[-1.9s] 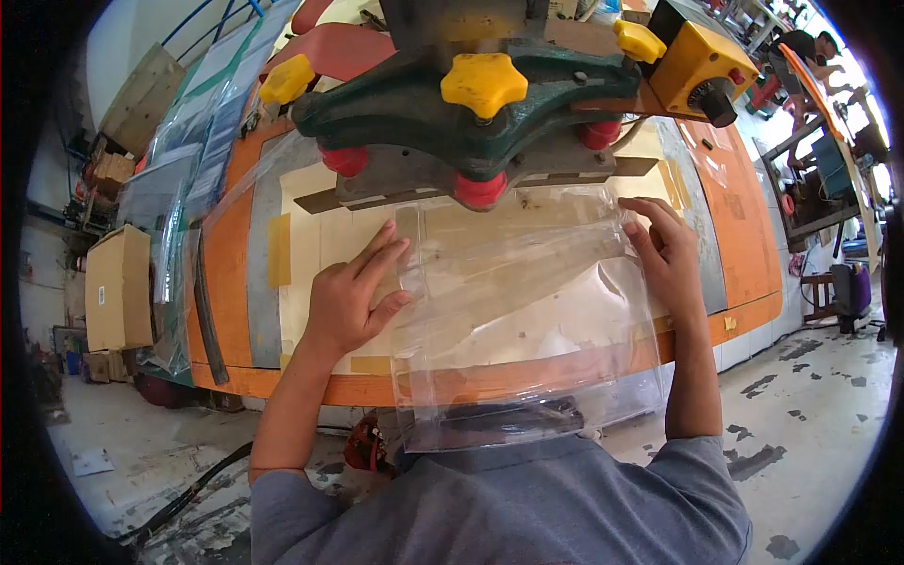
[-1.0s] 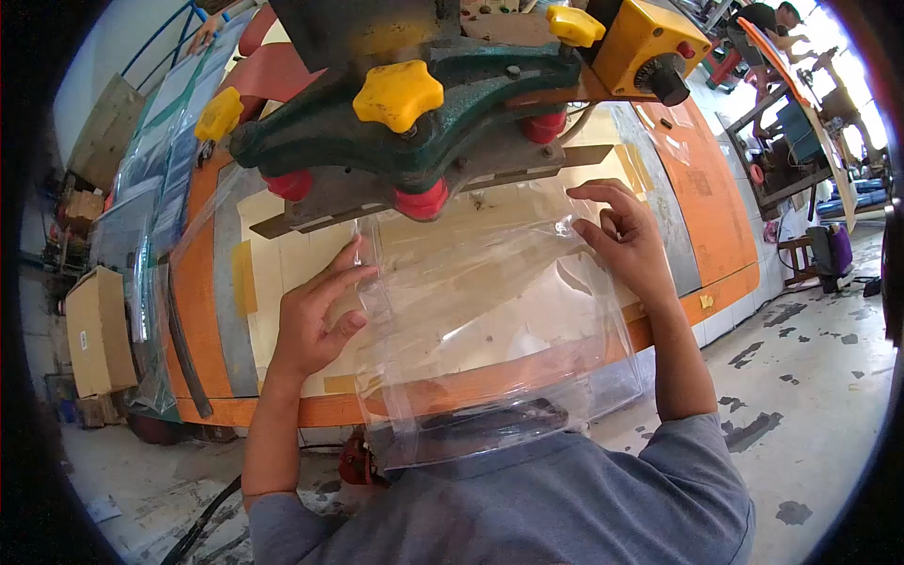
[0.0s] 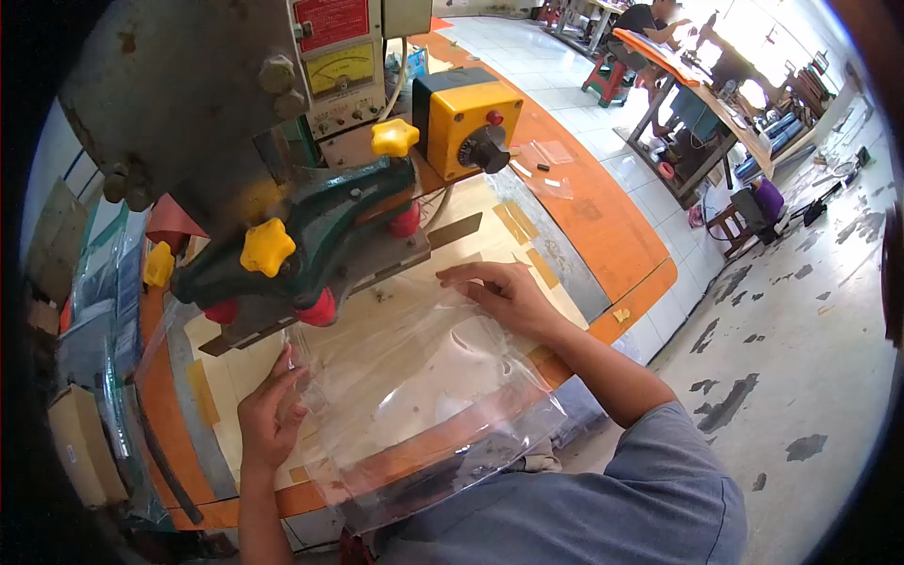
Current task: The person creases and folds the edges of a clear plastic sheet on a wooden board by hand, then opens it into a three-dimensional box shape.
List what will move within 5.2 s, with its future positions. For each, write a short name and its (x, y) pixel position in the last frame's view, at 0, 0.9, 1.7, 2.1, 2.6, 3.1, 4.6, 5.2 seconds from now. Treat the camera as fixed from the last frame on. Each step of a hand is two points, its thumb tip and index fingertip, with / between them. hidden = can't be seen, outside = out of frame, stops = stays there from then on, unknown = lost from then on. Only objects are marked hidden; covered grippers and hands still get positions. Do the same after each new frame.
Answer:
clear plastic box-shaped bag: (418, 398) (422, 416) (427, 436) (405, 479) (418, 493) (434, 443) (430, 437) (433, 446)
left hand: (308, 402)/(300, 371) (280, 396)/(281, 380) (278, 412)/(283, 412) (202, 434)/(219, 434) (244, 469)/(259, 454) (279, 545)/(298, 530) unknown
right hand: (464, 288)/(450, 280) (488, 290)/(480, 284) (496, 283)/(484, 271) (531, 313)/(517, 306) (538, 339)/(520, 333) (528, 329)/(514, 320) (527, 330)/(513, 324) (527, 333)/(513, 327)

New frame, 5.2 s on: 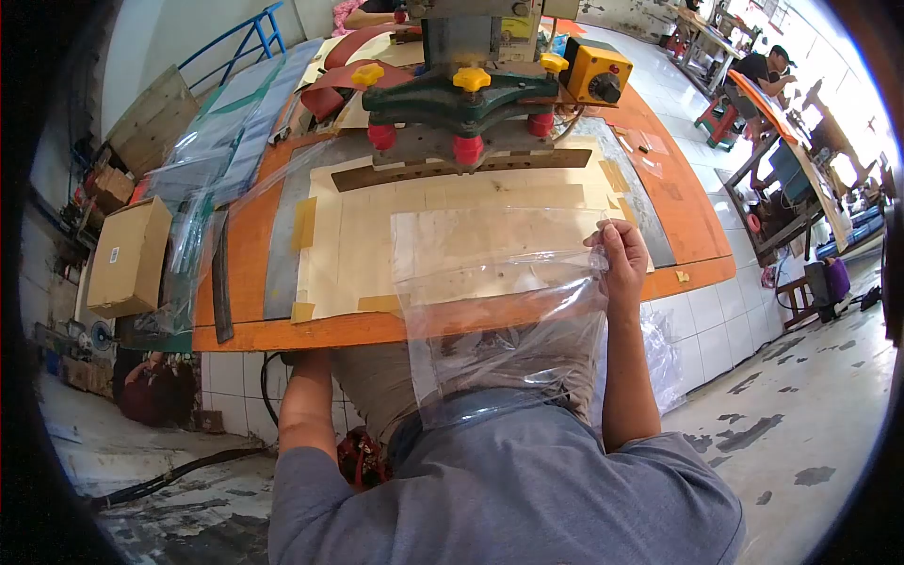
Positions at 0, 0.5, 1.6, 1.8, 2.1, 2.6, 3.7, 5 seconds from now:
clear plastic box-shaped bag: (503, 314) (502, 313) (523, 298) (569, 275) (606, 276) (574, 270) (569, 274) (569, 234)
right hand: (610, 228)/(600, 226) (609, 227)/(599, 224) (659, 230)/(648, 225) (727, 247)/(719, 237) (757, 273)/(752, 264) (741, 260)/(734, 249) (732, 256)/(725, 246) (732, 238)/(722, 224)

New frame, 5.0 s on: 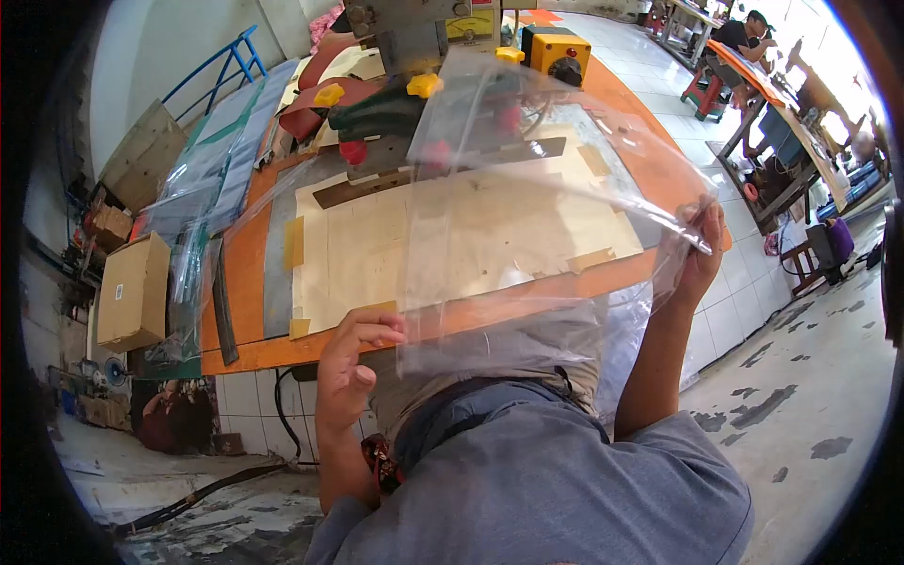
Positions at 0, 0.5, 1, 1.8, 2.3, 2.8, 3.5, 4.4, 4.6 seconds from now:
clear plastic box-shaped bag: (534, 226) (491, 180) (412, 181) (424, 178) (448, 283) (459, 275) (453, 240) (433, 178) (433, 186)
left hand: (365, 369)/(396, 337) (377, 333)/(350, 234) (360, 335)/(278, 242) (341, 290)/(294, 206) (332, 277)/(346, 264) (307, 253)/(315, 251) (352, 301)/(349, 272) (362, 282)/(356, 285) (363, 288)/(356, 292)
right hand: (715, 209)/(703, 196) (653, 206)/(639, 195) (580, 214)/(562, 203) (510, 236)/(524, 224) (535, 256)/(532, 245) (559, 277)/(554, 266) (557, 265)/(559, 260) (558, 241)/(563, 238) (553, 248)/(558, 245)

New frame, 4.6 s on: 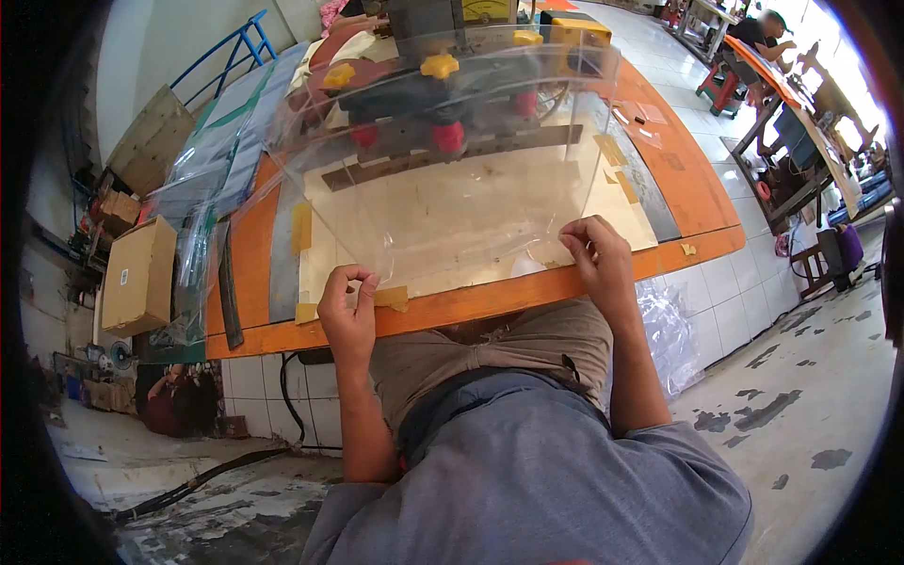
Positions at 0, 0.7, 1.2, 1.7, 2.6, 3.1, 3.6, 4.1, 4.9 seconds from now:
clear plastic box-shaped bag: (446, 169) (458, 281) (462, 229) (464, 253) (449, 192) (449, 193) (446, 190) (451, 188) (453, 189)
left hand: (372, 273)/(365, 277) (355, 282)/(353, 281) (344, 250)/(352, 241) (369, 258)/(375, 250) (328, 265)/(330, 258) (364, 273)/(348, 269) stops
right hand: (568, 238)/(573, 234) (557, 281)/(558, 273) (564, 261)/(566, 252) (564, 265)/(560, 252) (541, 268)/(551, 266) (682, 274)/(661, 274) (597, 262)/(606, 252) (585, 275)/(595, 264) (588, 263)/(599, 252)

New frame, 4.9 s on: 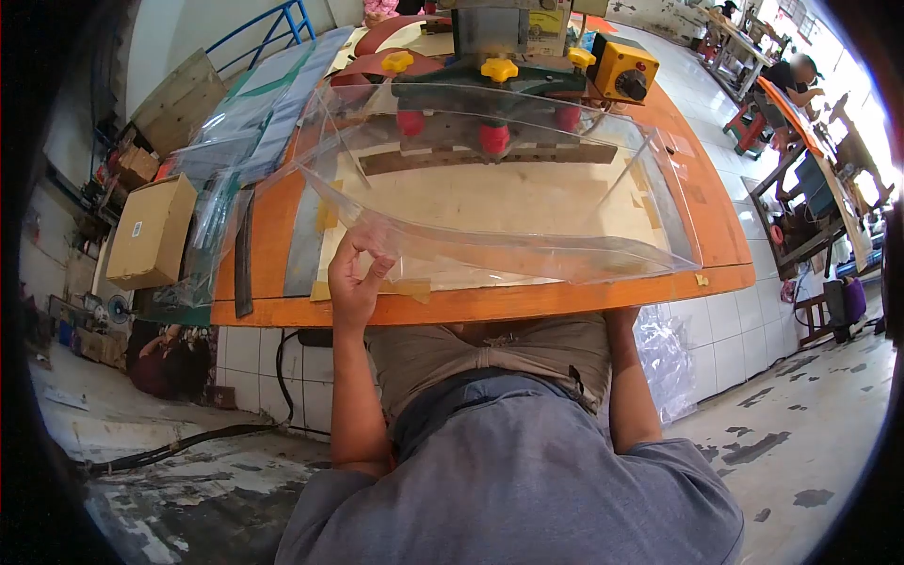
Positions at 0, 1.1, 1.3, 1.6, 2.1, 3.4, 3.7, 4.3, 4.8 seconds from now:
left hand: (392, 255)/(378, 256) (389, 255)/(378, 254) (388, 253)/(378, 254) (385, 253)/(376, 256) (388, 253)/(377, 253) (389, 255)/(380, 257) (388, 257)/(377, 258) (392, 257)/(379, 258) (356, 253)/(346, 195)
right hand: (603, 282)/(614, 273) (609, 280)/(624, 269) (603, 287)/(614, 272) (606, 268)/(613, 252) (628, 305)/(604, 301) (676, 514)/outside (635, 544)/outside (583, 466)/(543, 479) (619, 302)/(662, 211)

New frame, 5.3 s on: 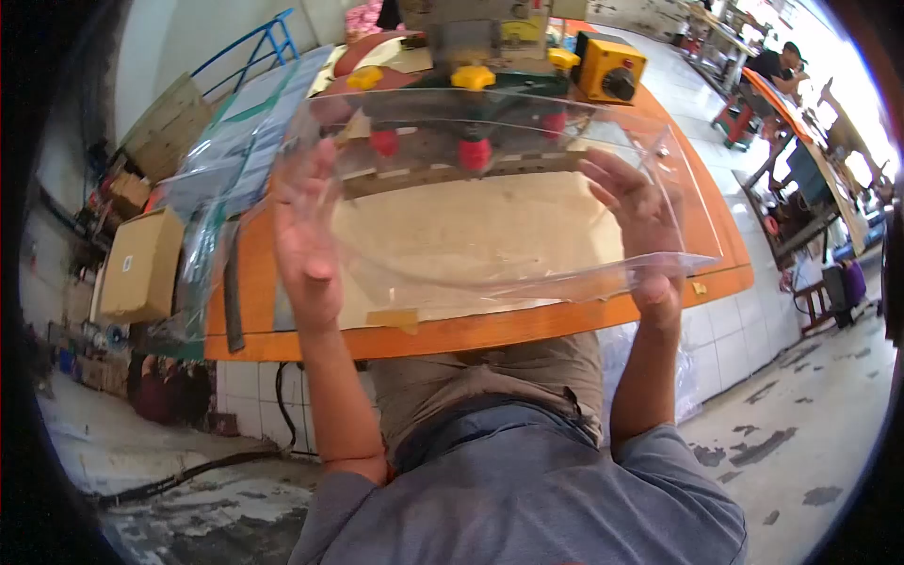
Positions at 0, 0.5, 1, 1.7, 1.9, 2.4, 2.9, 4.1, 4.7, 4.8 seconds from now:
clear plastic box-shaped bag: (483, 205) (495, 224) (462, 247) (487, 265) (487, 264) (485, 259) (476, 185) (476, 193) (486, 164) (485, 166)
left hand: (318, 272)/(319, 175) (325, 275)/(311, 149) (298, 242)/(273, 199) (321, 224)/(303, 221) (320, 224)/(306, 211) (352, 198)/(323, 186) (331, 108)/(312, 90) (472, 126)/(458, 126) (430, 49)/(425, 47) (429, 50)/(425, 48)
right hand: (671, 292)/(625, 173) (654, 235)/(659, 193) (676, 221)/(689, 145) (658, 176)/(654, 174) (656, 169)/(655, 169) (660, 167)/(662, 162) (656, 94)/(655, 83) (663, 165)/(660, 160) (561, 258)/(551, 249) (558, 253)/(549, 248)

